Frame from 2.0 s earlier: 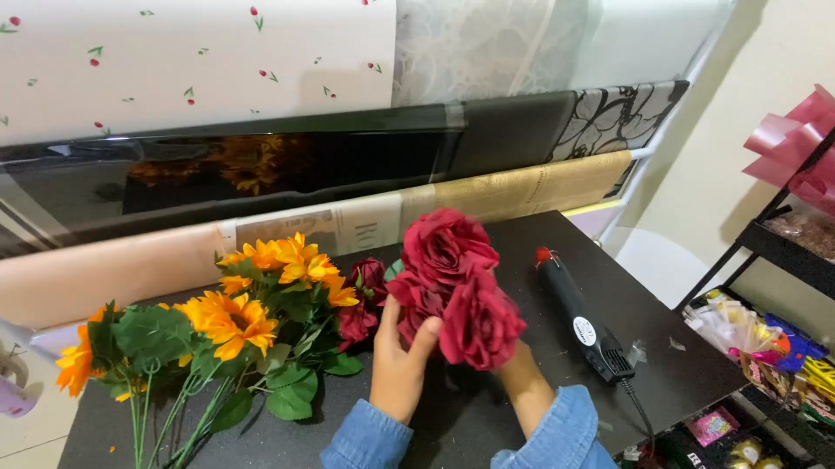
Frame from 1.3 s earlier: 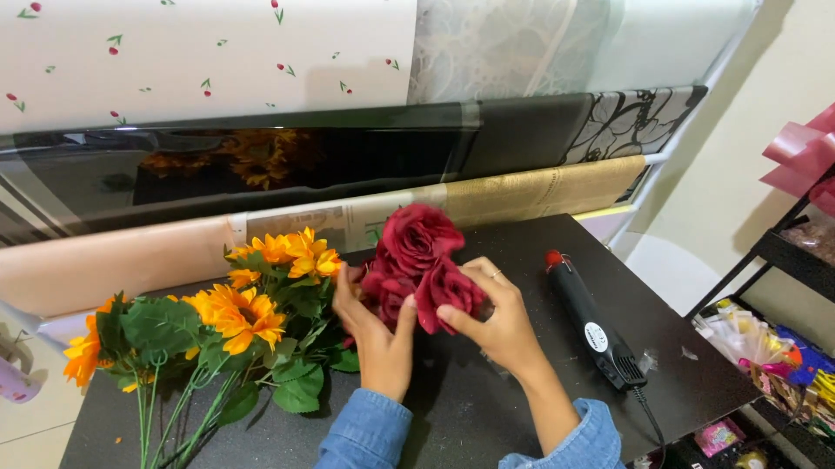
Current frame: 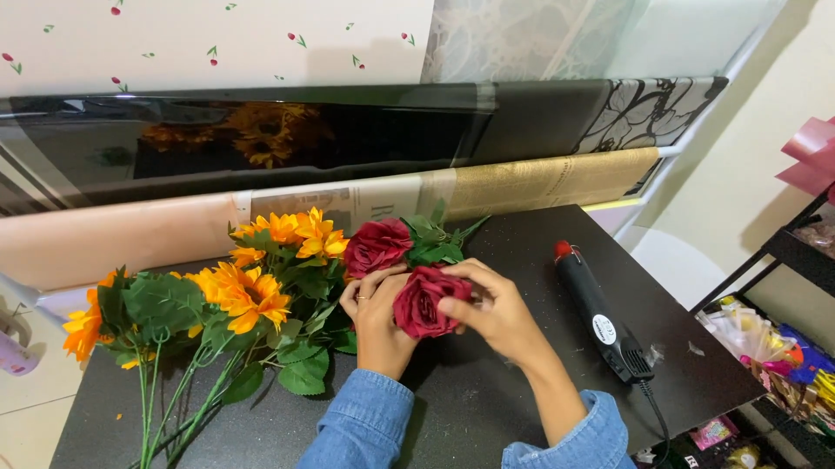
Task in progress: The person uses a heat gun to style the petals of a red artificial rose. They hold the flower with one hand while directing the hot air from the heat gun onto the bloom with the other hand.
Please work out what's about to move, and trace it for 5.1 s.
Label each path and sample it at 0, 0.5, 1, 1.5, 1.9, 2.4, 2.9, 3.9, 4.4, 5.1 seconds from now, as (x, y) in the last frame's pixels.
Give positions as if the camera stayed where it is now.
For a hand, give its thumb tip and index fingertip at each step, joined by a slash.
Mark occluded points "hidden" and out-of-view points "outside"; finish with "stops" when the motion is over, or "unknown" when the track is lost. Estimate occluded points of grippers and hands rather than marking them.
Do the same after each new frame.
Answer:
bunch of red artificial roses: (414, 278) (419, 282) (419, 278) (420, 278) (419, 278) (422, 278) (421, 283) (437, 290) stops
black heat gun with red nozzle: (599, 313) (599, 313) (599, 313) (599, 313) (599, 313) (599, 313) (599, 313) (651, 411) (636, 439) (603, 444)
left hand: (432, 295)/(424, 284) (431, 299)/(426, 291) (432, 298)/(426, 288) (431, 298)/(427, 285) (428, 293)/(429, 288) (429, 292)/(432, 284) (425, 296)/(431, 288) (446, 309)/(455, 297) (405, 319)/(413, 322) (418, 307)/(428, 321)
right hand: (432, 309)/(433, 271) (427, 332)/(430, 273) (448, 304)/(437, 271) (448, 313)/(441, 259) (453, 312)/(437, 261) (445, 301)/(439, 262) (536, 333)/(538, 286) (714, 460)/(670, 390) outside/(661, 419) outside/(635, 419)

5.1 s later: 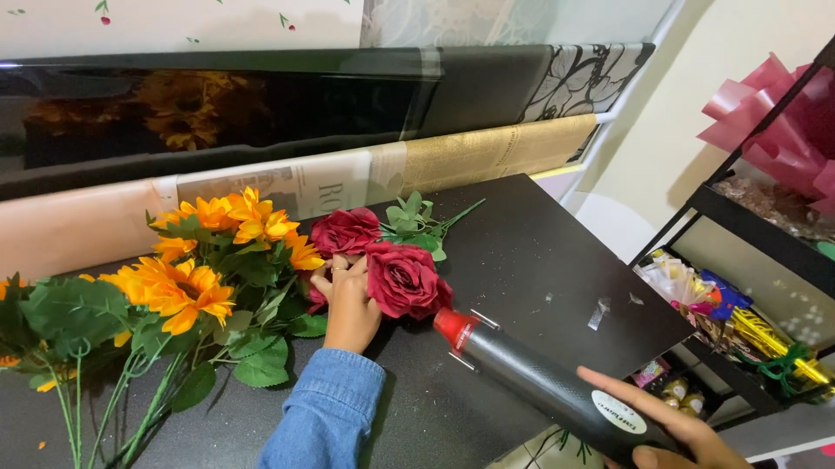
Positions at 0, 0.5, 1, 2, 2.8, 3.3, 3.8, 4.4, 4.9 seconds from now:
bunch of red artificial roses: (389, 263) (387, 264) (382, 262) (370, 246) (370, 249) (371, 250) (369, 248) (379, 247) (380, 249)
black heat gun with red nozzle: (561, 397) (559, 393) (553, 387) (534, 313) (548, 328) (546, 340) (545, 337) (554, 337) (553, 364)
left hand: (375, 287)/(385, 299) (374, 281)/(390, 281) (377, 284)/(389, 281) (372, 266)/(378, 260) (371, 269)/(380, 270) (371, 270)/(380, 273) (362, 270)/(375, 262) (383, 259)/(390, 221) (389, 261)/(395, 217)
right hand: (635, 441)/(587, 370) (620, 446)/(578, 372) (617, 437)/(577, 371) (581, 350)/(532, 306) (582, 352)/(532, 306) (582, 354)/(534, 311) (582, 354)/(535, 314) (578, 368)/(535, 311) (573, 379)/(530, 326)

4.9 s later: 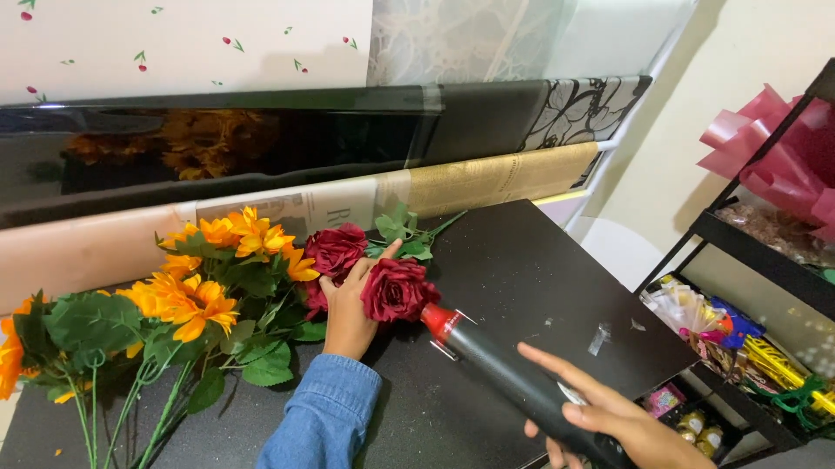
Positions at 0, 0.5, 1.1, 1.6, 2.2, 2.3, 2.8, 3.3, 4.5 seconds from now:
black heat gun with red nozzle: (522, 384) (508, 398) (505, 389) (509, 386) (487, 397) (492, 391) (502, 377) (501, 392) (504, 388)
left hand: (390, 285)/(395, 243) (389, 289)/(397, 244) (387, 285)/(395, 244) (381, 286)/(390, 246) (383, 285)/(390, 248) (383, 285)/(390, 249) (384, 286)/(390, 253) (384, 285)/(389, 254) (390, 287)/(393, 260)
right hand: (563, 404)/(525, 351) (549, 409)/(512, 356) (541, 405)/(507, 354) (542, 405)/(508, 351) (528, 418)/(494, 360) (527, 414)/(494, 358) (531, 389)/(504, 340) (540, 413)/(507, 361) (543, 411)/(510, 358)

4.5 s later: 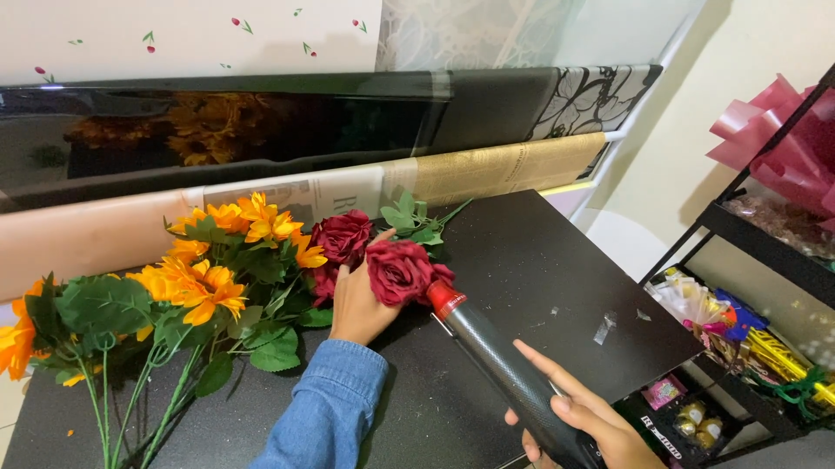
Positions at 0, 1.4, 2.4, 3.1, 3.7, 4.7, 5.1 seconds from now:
left hand: (397, 274)/(400, 248) (412, 286)/(397, 227) (392, 270)/(399, 264) (394, 272)/(399, 269) (391, 273)/(396, 272) stops

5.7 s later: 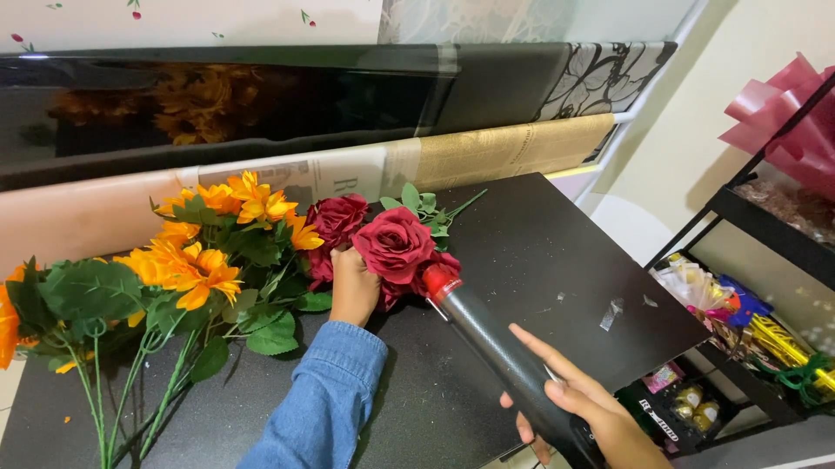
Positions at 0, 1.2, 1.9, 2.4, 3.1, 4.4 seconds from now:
black heat gun with red nozzle: (509, 361) (520, 368) (505, 392) (506, 385) (510, 387) (518, 378)
right hand: (549, 377)/(514, 329) (563, 393)/(524, 337) (550, 410)/(511, 357) (553, 408)/(513, 351) (556, 408)/(518, 353) (560, 402)/(525, 344)

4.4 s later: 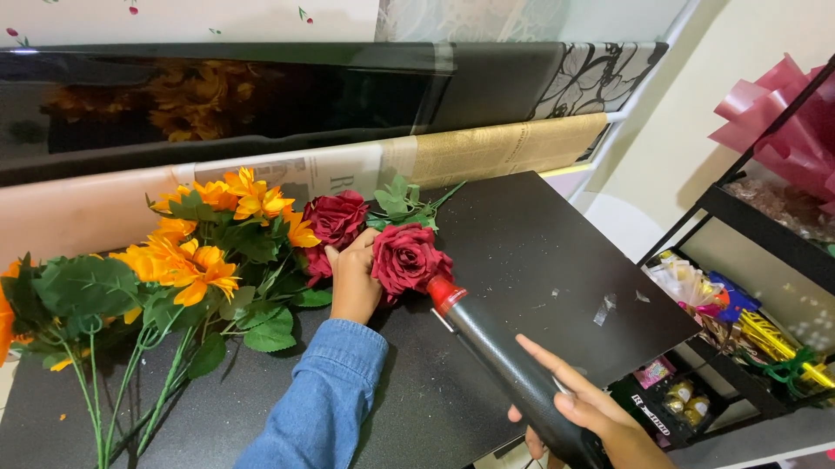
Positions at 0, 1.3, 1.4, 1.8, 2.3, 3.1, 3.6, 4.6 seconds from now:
black heat gun with red nozzle: (515, 371) (512, 377) (516, 375) (505, 378) (507, 379) (494, 378) (517, 372) (513, 376)
right hand: (557, 393)/(521, 339) (553, 399)/(517, 346) (556, 394)/(520, 343) (547, 397)/(512, 344) (547, 400)/(512, 347) (535, 399)/(500, 346) (560, 391)/(523, 339) (552, 394)/(516, 343)

